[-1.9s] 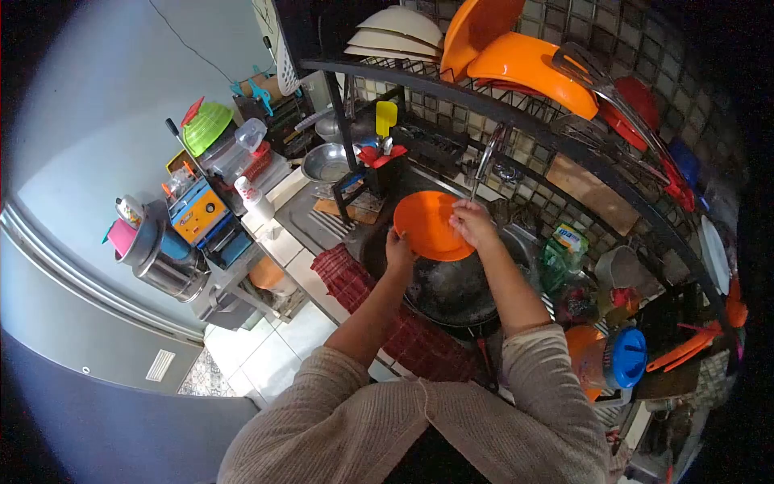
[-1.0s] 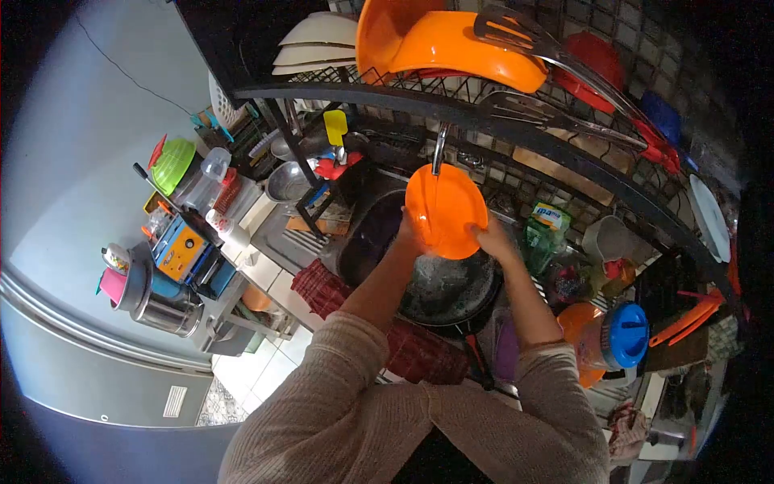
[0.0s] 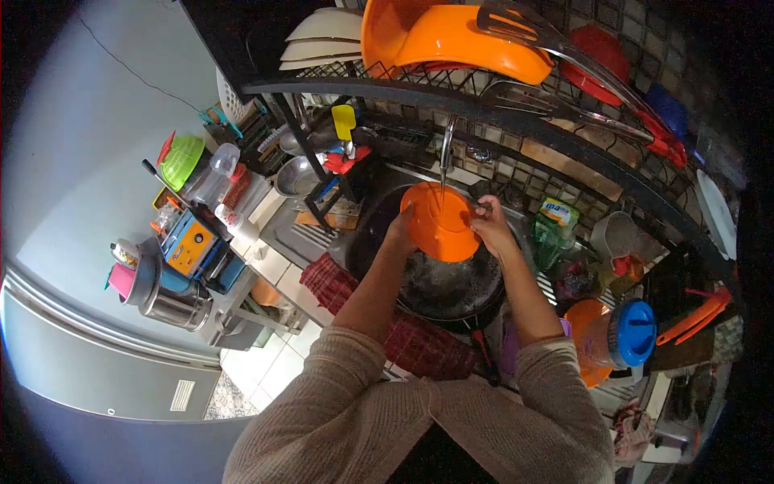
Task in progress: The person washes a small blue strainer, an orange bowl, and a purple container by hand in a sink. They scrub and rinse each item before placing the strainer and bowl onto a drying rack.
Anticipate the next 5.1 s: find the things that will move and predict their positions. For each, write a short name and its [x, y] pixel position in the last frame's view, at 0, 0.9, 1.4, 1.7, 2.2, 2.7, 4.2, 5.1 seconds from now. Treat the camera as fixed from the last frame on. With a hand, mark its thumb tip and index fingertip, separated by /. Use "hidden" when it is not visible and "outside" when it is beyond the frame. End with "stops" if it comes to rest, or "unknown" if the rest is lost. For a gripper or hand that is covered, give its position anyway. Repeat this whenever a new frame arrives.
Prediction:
orange plastic bowl: [440, 221] [449, 219] [417, 212] [419, 211] [479, 219] [429, 212] [406, 244] [454, 222]
left hand: [411, 203]/[427, 201] [416, 216]/[434, 212] [386, 212]/[410, 207] [383, 220]/[407, 207] [446, 212]/[455, 202] [392, 207]/[381, 211] [387, 269]/[373, 243] [414, 235]/[427, 208]
right hand: [470, 223]/[479, 202] [469, 204]/[467, 208] [431, 186]/[433, 185] [446, 181]/[453, 193] [519, 219]/[514, 209] [461, 211]/[463, 214] [468, 169]/[473, 174] [493, 212]/[482, 210]

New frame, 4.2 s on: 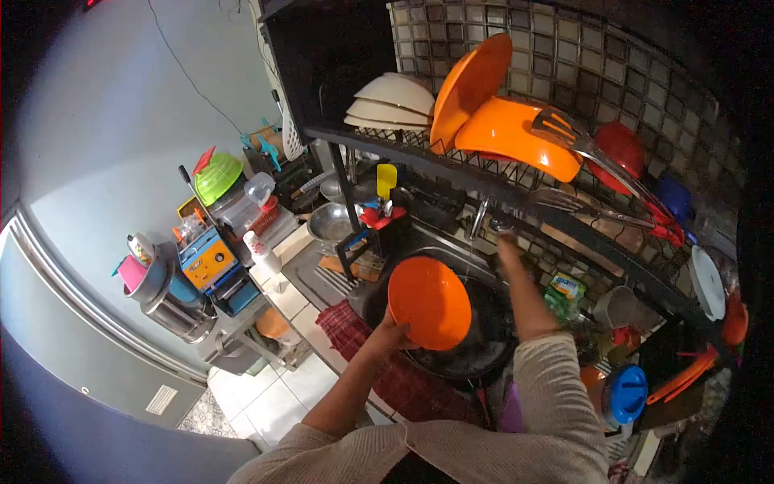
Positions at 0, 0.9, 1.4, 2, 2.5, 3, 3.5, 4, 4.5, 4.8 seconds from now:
orange plastic bowl: [429, 302] [480, 284] [469, 272] [452, 281] [489, 322] [452, 322] [362, 82] [435, 80] [463, 108] [430, 111]
left hand: [409, 323]/[399, 298] [436, 295]/[452, 273] [429, 252]/[439, 256] [407, 267]/[431, 271] [446, 268]/[454, 277] [400, 306]/[422, 301] [318, 297]/[336, 293] [296, 294]/[312, 290] [305, 299]/[319, 296] [319, 309]/[336, 308]
right hand: [490, 240]/[493, 245] [511, 282]/[500, 279] [498, 276]/[491, 277] [486, 271]/[485, 278] [500, 359]/[507, 340] [477, 353]/[445, 330] [292, 111]/[249, 101] [406, 71]/[368, 54] [448, 67]/[425, 63] [407, 101]/[394, 85]

